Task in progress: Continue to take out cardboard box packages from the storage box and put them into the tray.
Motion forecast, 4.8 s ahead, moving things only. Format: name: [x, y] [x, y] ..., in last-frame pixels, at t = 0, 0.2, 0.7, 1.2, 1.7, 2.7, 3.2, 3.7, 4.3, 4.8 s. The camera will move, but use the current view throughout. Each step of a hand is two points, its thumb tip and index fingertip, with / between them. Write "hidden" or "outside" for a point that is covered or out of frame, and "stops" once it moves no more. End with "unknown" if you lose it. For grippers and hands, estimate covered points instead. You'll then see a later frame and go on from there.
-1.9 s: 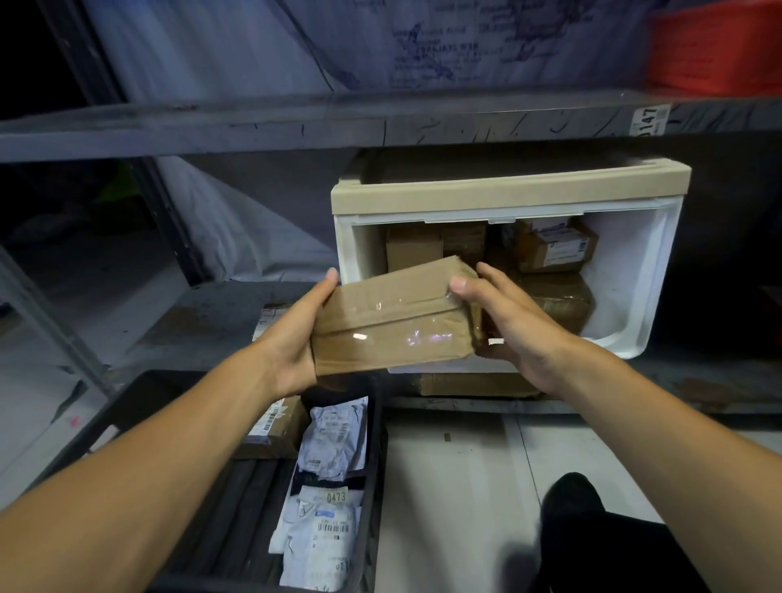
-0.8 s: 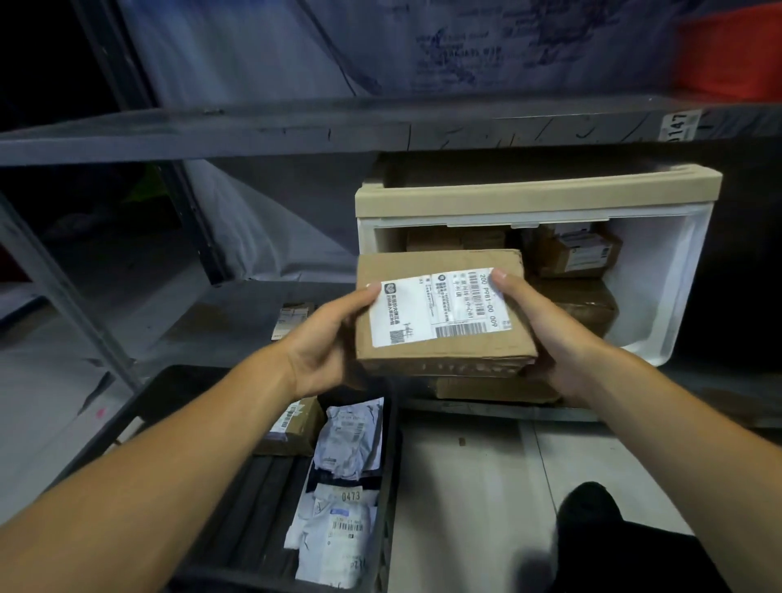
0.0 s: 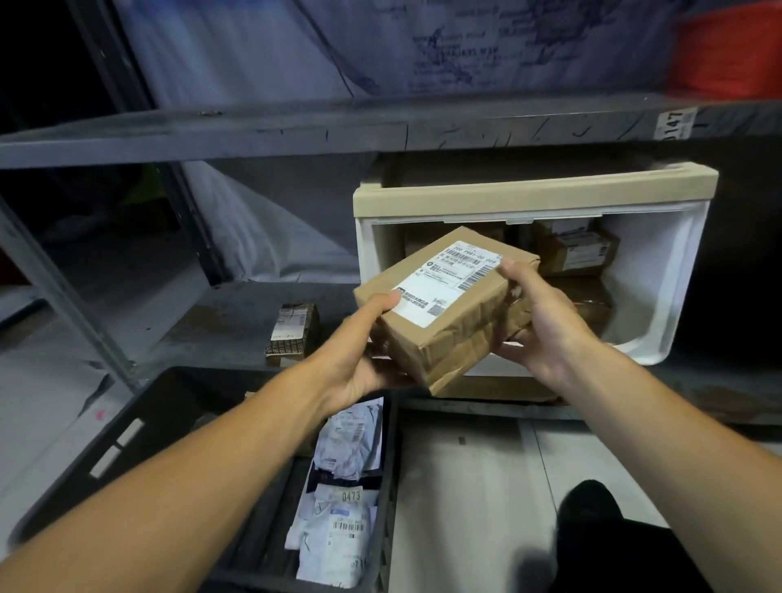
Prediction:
large taped cardboard box with white label: [446, 306] [454, 319] [460, 338] [403, 326] [316, 355] [252, 463] [256, 491] [264, 486] [270, 499] [270, 499]
left hand: [405, 301]/[413, 316] [398, 294]/[414, 330] [413, 320]/[419, 328] [356, 317]/[369, 322] [281, 345]/[298, 350] [233, 439]/[245, 451] [239, 470]/[246, 476] [252, 469]/[256, 469] [247, 460]/[237, 404] [243, 388]/[234, 312]
right hand: [496, 261]/[500, 279] [511, 265]/[502, 276] [496, 264]/[473, 300] [451, 299]/[439, 314] [370, 334]/[368, 349] [283, 449]/[280, 462] [280, 485]/[276, 486] [289, 478]/[286, 473] [280, 460]/[296, 409] [277, 409]/[287, 336]

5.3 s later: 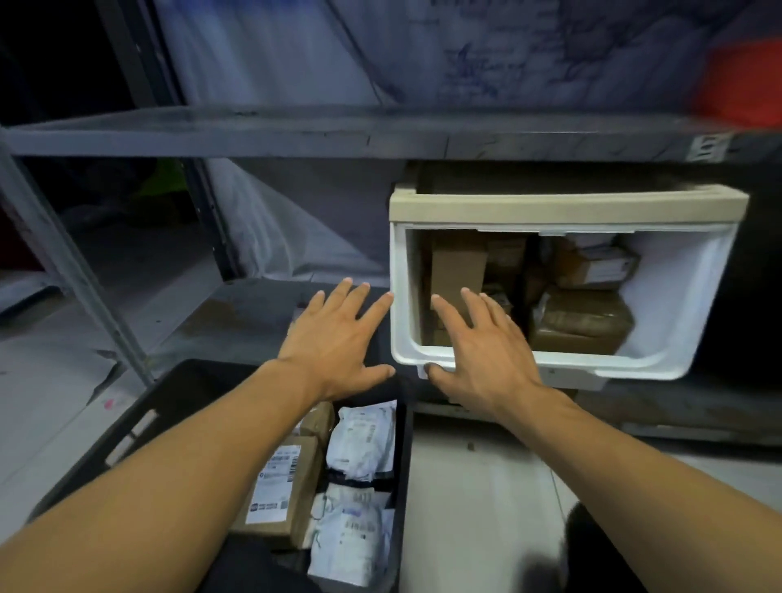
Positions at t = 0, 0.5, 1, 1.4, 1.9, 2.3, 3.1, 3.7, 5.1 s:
small cardboard box with two white labels: [457, 271] [457, 271] [462, 273] [465, 275] [457, 304] [450, 299] [454, 298] [443, 309] [437, 321]
left hand: [398, 362]/[392, 282] [457, 312]/[451, 246] [466, 247]/[440, 238] [482, 261]/[441, 242] [431, 272]/[443, 279] [423, 278]/[433, 281] [427, 291]/[418, 290] [415, 290]/[418, 291] [410, 290]/[417, 297]
right hand: [425, 362]/[436, 288] [471, 300]/[506, 253] [461, 271]/[478, 247] [488, 291]/[482, 244] [485, 291]/[468, 304] [478, 285]/[460, 300] [480, 287]/[471, 286] [462, 344]/[472, 270] [458, 348]/[467, 281]

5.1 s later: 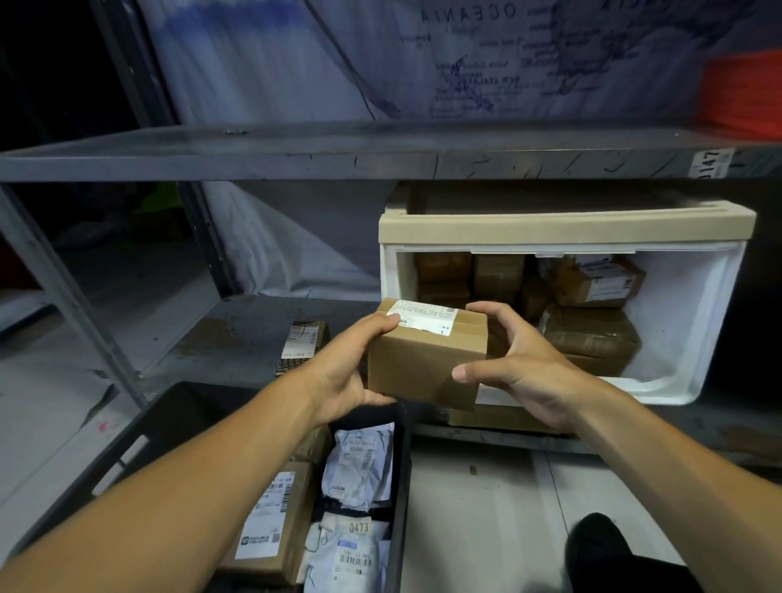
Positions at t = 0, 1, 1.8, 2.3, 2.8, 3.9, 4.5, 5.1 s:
small cardboard box with two white labels: [428, 351] [422, 340] [326, 362] [274, 425] [287, 414] [274, 403] stops
left hand: [399, 318]/[407, 324] [381, 318]/[399, 320] [289, 345]/[304, 342] [245, 409]/[256, 409] [262, 406]/[269, 408] [300, 373]/[289, 300] [465, 371]/[454, 289] [478, 324]/[455, 303]
right hand: [450, 381]/[459, 307] [456, 337]/[455, 300] [373, 347]/[365, 353] [306, 410]/[301, 417] [311, 404]/[306, 409] [318, 370]/[334, 307] [473, 355]/[488, 283] [483, 331]/[501, 295]

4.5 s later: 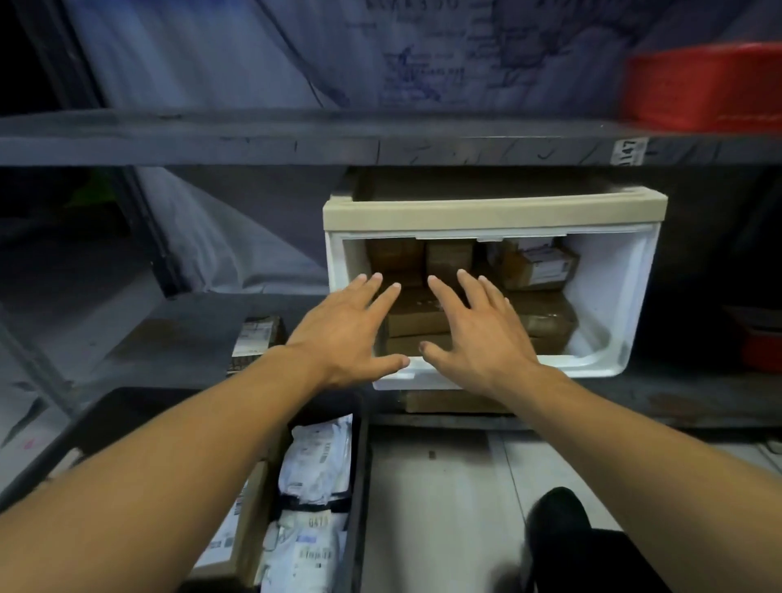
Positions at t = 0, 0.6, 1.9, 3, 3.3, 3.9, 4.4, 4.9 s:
flat cardboard box with torn label remnants: [418, 315] [426, 306] [396, 311] [391, 321] [392, 301] [369, 313] [386, 321] [398, 309]
left hand: [412, 355]/[400, 275] [429, 311]/[407, 291] [358, 305]/[348, 298] [363, 302]/[363, 299] [364, 299]/[350, 297] [356, 292]/[357, 297] [362, 326]/[369, 307] [361, 327]/[347, 272]
right hand: [419, 339]/[431, 268] [433, 317]/[451, 282] [435, 298]/[441, 296] [428, 296]/[434, 299] [424, 306]/[422, 305] [402, 316]/[407, 319] [431, 292]/[435, 297] [439, 309]/[435, 305]

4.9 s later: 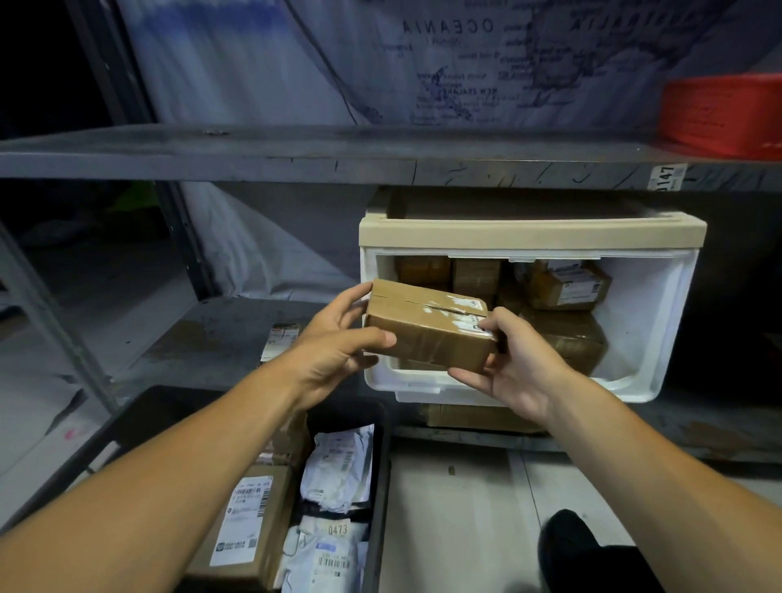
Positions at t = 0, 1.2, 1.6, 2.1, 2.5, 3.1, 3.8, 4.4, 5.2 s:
flat cardboard box with torn label remnants: [430, 325] [418, 339] [411, 341] [410, 345] [402, 344] [324, 371] [249, 466] [251, 492] [236, 493]
left hand: [395, 342]/[382, 287] [387, 323]/[389, 315] [377, 307]/[380, 322] [388, 320]/[380, 328] [370, 317]/[373, 314] [307, 345]/[315, 341] [237, 461]/[242, 448] [239, 489]/[243, 475] [258, 454]/[239, 396]
right hand: [471, 327]/[466, 323] [473, 301]/[449, 345] [452, 324]/[443, 326] [451, 324]/[440, 342] [433, 338]/[428, 338] [358, 353]/[353, 358] [279, 461]/[275, 462] [275, 487]/[274, 486] [283, 451]/[298, 399]

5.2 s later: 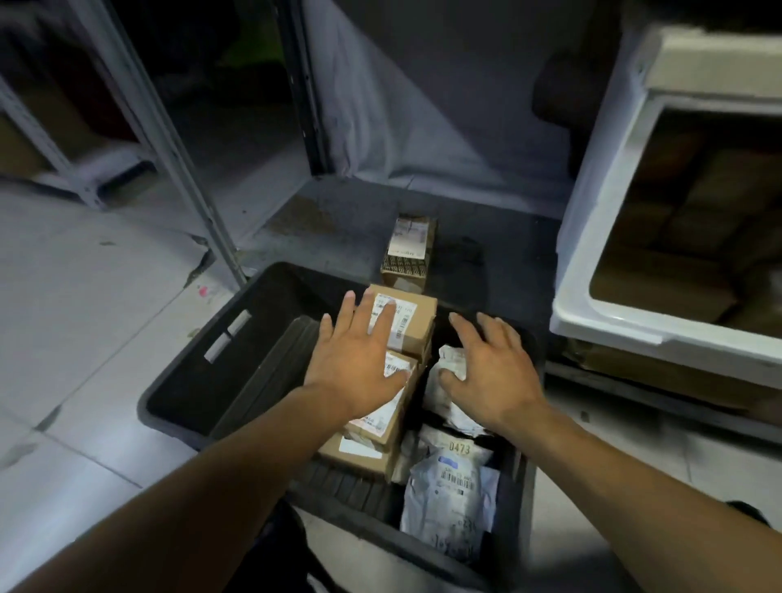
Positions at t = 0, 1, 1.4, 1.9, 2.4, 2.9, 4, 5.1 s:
left hand: [408, 364]/[388, 293] outside outside outside outside outside outside/[705, 213] [716, 192]/[715, 205]
right hand: [439, 368]/[456, 310] outside outside outside outside outside outside outside

